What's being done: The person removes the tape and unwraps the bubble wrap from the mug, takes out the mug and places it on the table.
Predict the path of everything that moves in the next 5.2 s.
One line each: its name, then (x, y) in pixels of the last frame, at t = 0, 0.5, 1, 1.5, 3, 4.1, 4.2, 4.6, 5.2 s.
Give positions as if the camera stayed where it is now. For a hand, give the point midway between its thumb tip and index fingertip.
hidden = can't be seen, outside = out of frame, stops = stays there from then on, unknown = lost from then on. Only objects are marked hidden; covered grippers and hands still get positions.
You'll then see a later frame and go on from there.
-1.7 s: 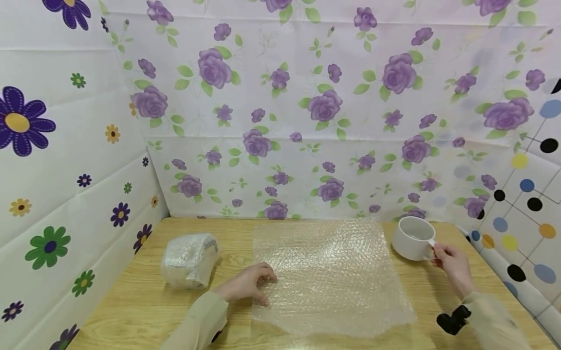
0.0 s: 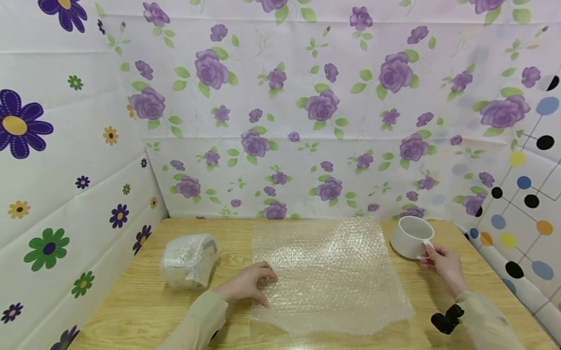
left hand: (271, 289) (271, 286) (270, 282) (265, 266) (208, 233) (171, 238) stops
right hand: (418, 243) (420, 243) (426, 235) (393, 219) (274, 230) (229, 250) (227, 251) unknown

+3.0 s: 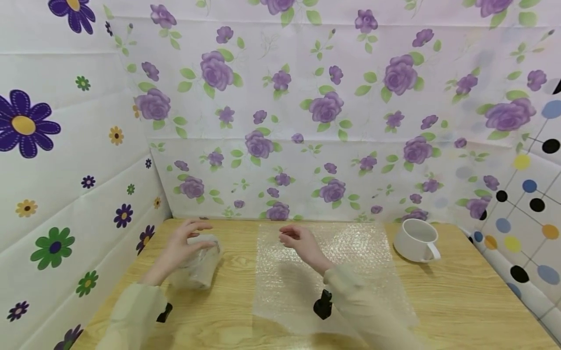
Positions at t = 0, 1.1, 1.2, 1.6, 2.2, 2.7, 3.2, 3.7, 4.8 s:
bubble-wrapped glass mug: (196, 266) (196, 266) (196, 266) (196, 266) (194, 261) (194, 261) (193, 261) (192, 261) (207, 248)
left hand: (211, 233) (175, 239) (174, 240) (176, 241) (173, 241) (171, 247) (173, 253) (172, 252) (188, 237)
right hand: (277, 231) (233, 250) (230, 251) unknown

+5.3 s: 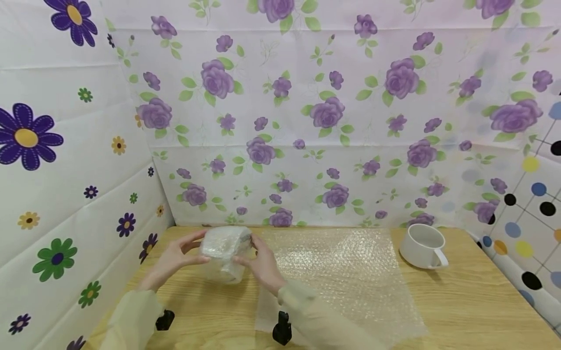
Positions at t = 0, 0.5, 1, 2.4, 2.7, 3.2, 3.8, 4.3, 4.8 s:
bubble-wrapped glass mug: (226, 254) (239, 252) (250, 250) (285, 253) (291, 254) (301, 257) (314, 256) (321, 259) (322, 263)
left hand: (207, 241) (220, 239) (232, 237) (266, 239) (273, 240) (284, 243) (295, 240) (301, 242) (304, 245)
right hand: (241, 242) (253, 239) (265, 238) (299, 242) (306, 244) (316, 249) (328, 249) (334, 254) (336, 258)

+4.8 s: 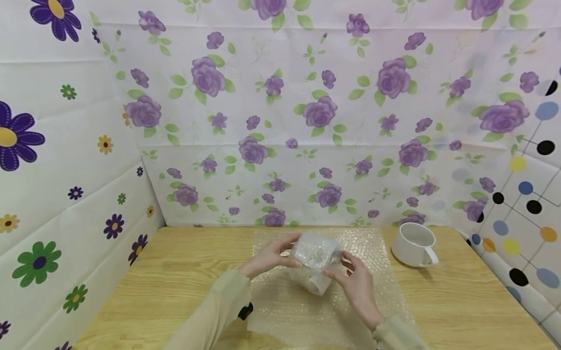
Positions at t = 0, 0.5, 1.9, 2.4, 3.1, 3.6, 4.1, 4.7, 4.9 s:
right hand: (329, 258) (330, 258) (332, 249) (332, 251) (336, 244) (330, 243) (321, 245) stops

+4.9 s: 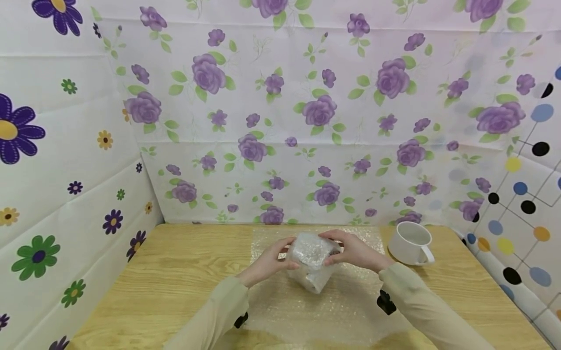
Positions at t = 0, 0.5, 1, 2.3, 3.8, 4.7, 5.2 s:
left hand: (294, 248) (283, 254) (291, 262) (294, 271) (286, 273) (286, 252) (290, 247)

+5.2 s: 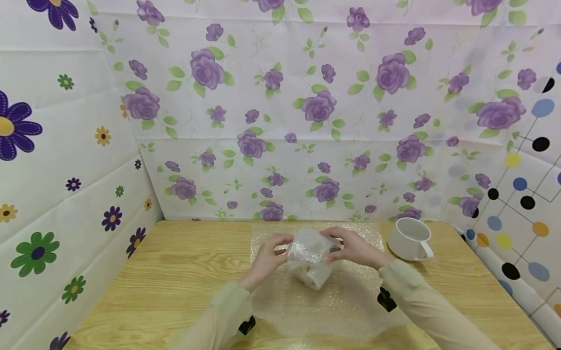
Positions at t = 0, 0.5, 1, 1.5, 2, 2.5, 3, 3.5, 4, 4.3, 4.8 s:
right hand: (318, 242) (318, 242) (319, 241) (326, 230) (343, 226) (351, 233) (352, 236) (352, 234) (348, 233) (341, 232) (333, 241)

